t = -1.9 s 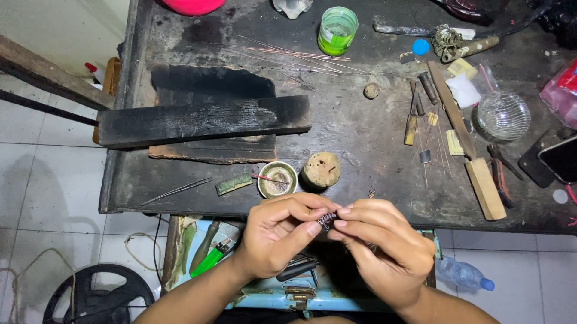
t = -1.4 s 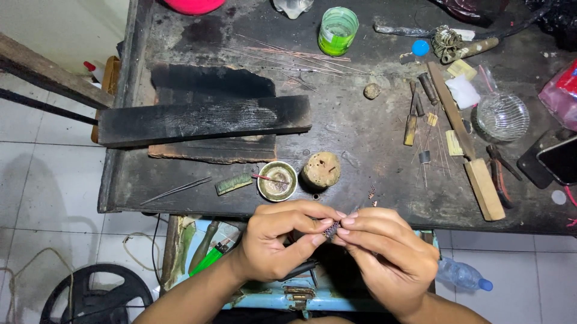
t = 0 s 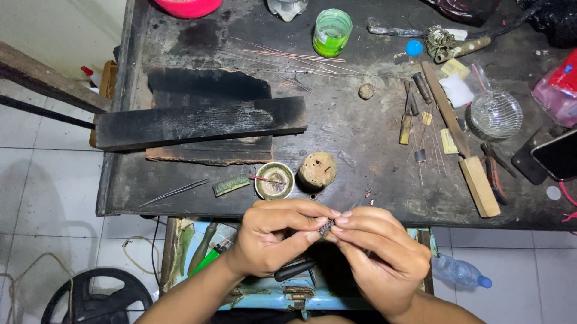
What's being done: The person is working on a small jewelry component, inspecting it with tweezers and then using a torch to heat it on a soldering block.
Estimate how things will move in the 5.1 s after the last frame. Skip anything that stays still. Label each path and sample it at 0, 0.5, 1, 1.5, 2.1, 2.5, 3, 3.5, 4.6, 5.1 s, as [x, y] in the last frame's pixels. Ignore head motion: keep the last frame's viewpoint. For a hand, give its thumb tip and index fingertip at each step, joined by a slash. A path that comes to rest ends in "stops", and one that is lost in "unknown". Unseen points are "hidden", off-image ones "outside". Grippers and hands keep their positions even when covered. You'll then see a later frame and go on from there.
curved beaded copper jewelry piece: [325, 227] [296, 190] [277, 179] [264, 187] [269, 204] [312, 256] [327, 198] [317, 200] [315, 198] [317, 194]
light blue tool drawer: [302, 265] [301, 262] [303, 282] [306, 271] stops
left hand: [319, 232]/[325, 230] [281, 202]/[285, 193] [263, 192]/[279, 174] [250, 200]/[258, 192] [255, 221]/[269, 201] [293, 275]/[308, 258] [314, 208]/[325, 201] [307, 205]/[317, 200] [307, 202]/[318, 196] [306, 200]/[312, 196]
right hand: [328, 234]/[337, 233] outside/[281, 289] outside [308, 237]/[305, 228] [308, 246]/[308, 252] [334, 265]/[326, 261] [366, 230]/[367, 218] [335, 207]/[346, 189] [322, 205]/[335, 196] [324, 207]/[321, 199]

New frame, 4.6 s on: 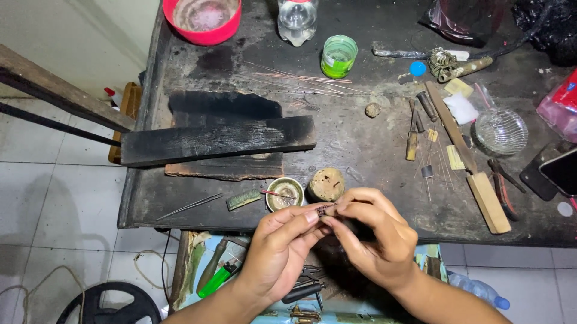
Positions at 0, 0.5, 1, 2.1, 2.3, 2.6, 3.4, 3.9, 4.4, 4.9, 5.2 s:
curved beaded copper jewelry piece: [322, 212] [323, 208] [324, 206] [330, 199] [338, 192] [348, 185] [345, 219] [345, 224] [345, 229] [344, 227] [343, 224]
left hand: [314, 216]/[324, 210] [313, 214]/[319, 210] [314, 216]/[323, 205] [319, 209]/[328, 199] [334, 198]/[336, 184] [337, 182]/[342, 178] [332, 223]/[335, 216] [324, 231]/[333, 225] [320, 241]/[333, 229] [321, 240]/[334, 228] [322, 234]/[333, 223]
right hand: [328, 219]/[341, 210] [330, 220]/[327, 213] [330, 218]/[327, 212] [339, 212]/[348, 201] [344, 189]/[343, 180] [347, 181]/[353, 178] [353, 222]/[355, 218] [357, 233]/[354, 224] stops

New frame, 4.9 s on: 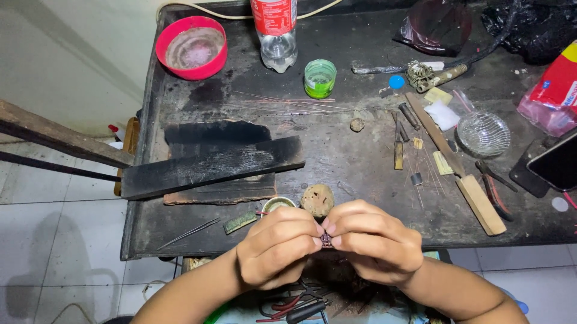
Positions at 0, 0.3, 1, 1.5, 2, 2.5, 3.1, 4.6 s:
curved beaded copper jewelry piece: [326, 239] [325, 237] [324, 230] [324, 234] [325, 235] [323, 232] [326, 221] [322, 197]
left hand: [305, 254]/[316, 241] [305, 248]/[315, 237] [304, 240]/[314, 232] [303, 247]/[315, 234] [304, 250]/[316, 237] [303, 243]/[314, 235] [312, 234]/[313, 219] [302, 211]/[304, 191]
right hand: [342, 247]/[336, 241] [342, 247]/[336, 238] [339, 239]/[336, 230] [328, 242]/[332, 233] [337, 240]/[334, 234] [338, 239]/[334, 233] [332, 228]/[344, 221] [317, 220]/[324, 210]

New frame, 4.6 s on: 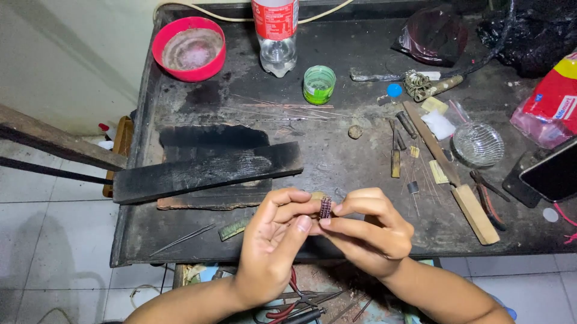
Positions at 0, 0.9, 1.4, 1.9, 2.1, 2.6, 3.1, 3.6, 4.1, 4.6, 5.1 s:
curved beaded copper jewelry piece: [325, 208] [325, 210] [322, 210] [320, 203] [320, 202] [322, 205] [324, 209] [317, 207] [319, 197] [317, 189] [314, 190]
left hand: [305, 222]/[307, 200] [315, 227]/[308, 208] [314, 223]/[307, 206] [314, 218]/[305, 199] [313, 217]/[304, 198] [307, 214]/[305, 201] [311, 210]/[313, 203] [310, 203]/[312, 190] [301, 198]/[309, 184] [292, 192]/[310, 174] [286, 187]/[308, 168]
right hand: [320, 230]/[327, 221] [325, 227]/[363, 212] [324, 226]/[358, 210] [335, 219]/[357, 200] [334, 219]/[354, 199] [333, 212]/[343, 189] [329, 220]/[353, 196] [322, 220]/[328, 211] [319, 212]/[326, 200] [316, 206]/[327, 176] [317, 197]/[309, 182]

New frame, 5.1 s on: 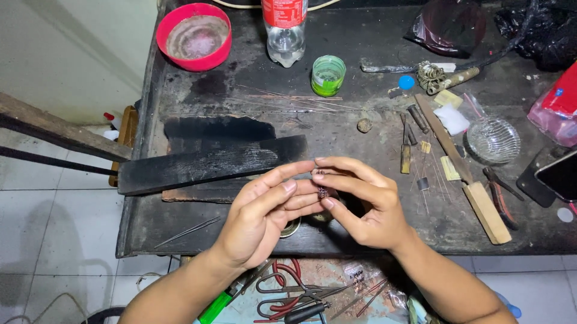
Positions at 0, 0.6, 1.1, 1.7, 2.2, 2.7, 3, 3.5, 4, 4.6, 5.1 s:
curved beaded copper jewelry piece: [322, 189] [332, 199] [334, 204] [335, 211] [335, 213] [335, 211] [335, 211] [335, 210] [335, 206] [337, 190] [330, 185]
left hand: [293, 185]/[316, 165] [321, 205]/[323, 203] [324, 212]/[324, 209] [325, 221]/[325, 219] [326, 221]/[326, 219] [324, 220]/[326, 218] [325, 220]/[326, 218] [323, 219]/[325, 217] [317, 209]/[320, 199] [320, 211]/[321, 183] [311, 200]/[313, 178]
right hand: [325, 196]/[317, 180] [335, 207]/[339, 194] [338, 212]/[344, 203] [340, 221]/[346, 212] [340, 222]/[346, 215] [340, 221]/[345, 214] [340, 220]/[345, 213] [340, 219]/[344, 211] [340, 211]/[348, 201] [326, 207]/[347, 192] [326, 206]/[364, 176]

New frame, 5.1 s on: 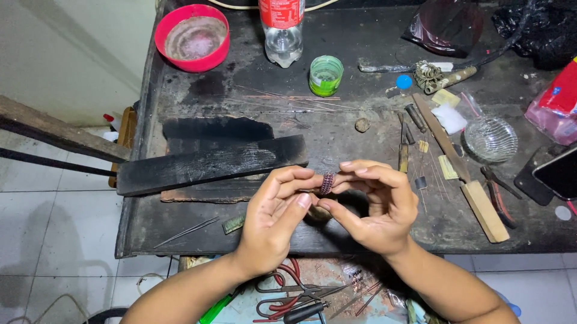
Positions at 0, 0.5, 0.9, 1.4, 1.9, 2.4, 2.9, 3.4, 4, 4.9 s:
curved beaded copper jewelry piece: [326, 184] [325, 181] [315, 175] [321, 196] [325, 207] [328, 210] [320, 203] [317, 202] [342, 184] [339, 180]
left hand: [308, 198]/[310, 177] [310, 198]/[309, 176] [313, 194]/[307, 177] [310, 204]/[313, 193] [325, 222]/[321, 201] [316, 212]/[319, 202] [325, 211]/[325, 197] [323, 209]/[323, 195] [297, 212]/[287, 180] [303, 245]/[280, 203]
right hand: [323, 205]/[360, 175] [322, 202]/[355, 173] [333, 185]/[335, 165] [332, 196]/[331, 192] [339, 203]/[338, 198] [337, 214]/[340, 208] [328, 217]/[337, 199] [329, 212]/[337, 201] [356, 184]/[360, 185] [358, 177]/[357, 181]

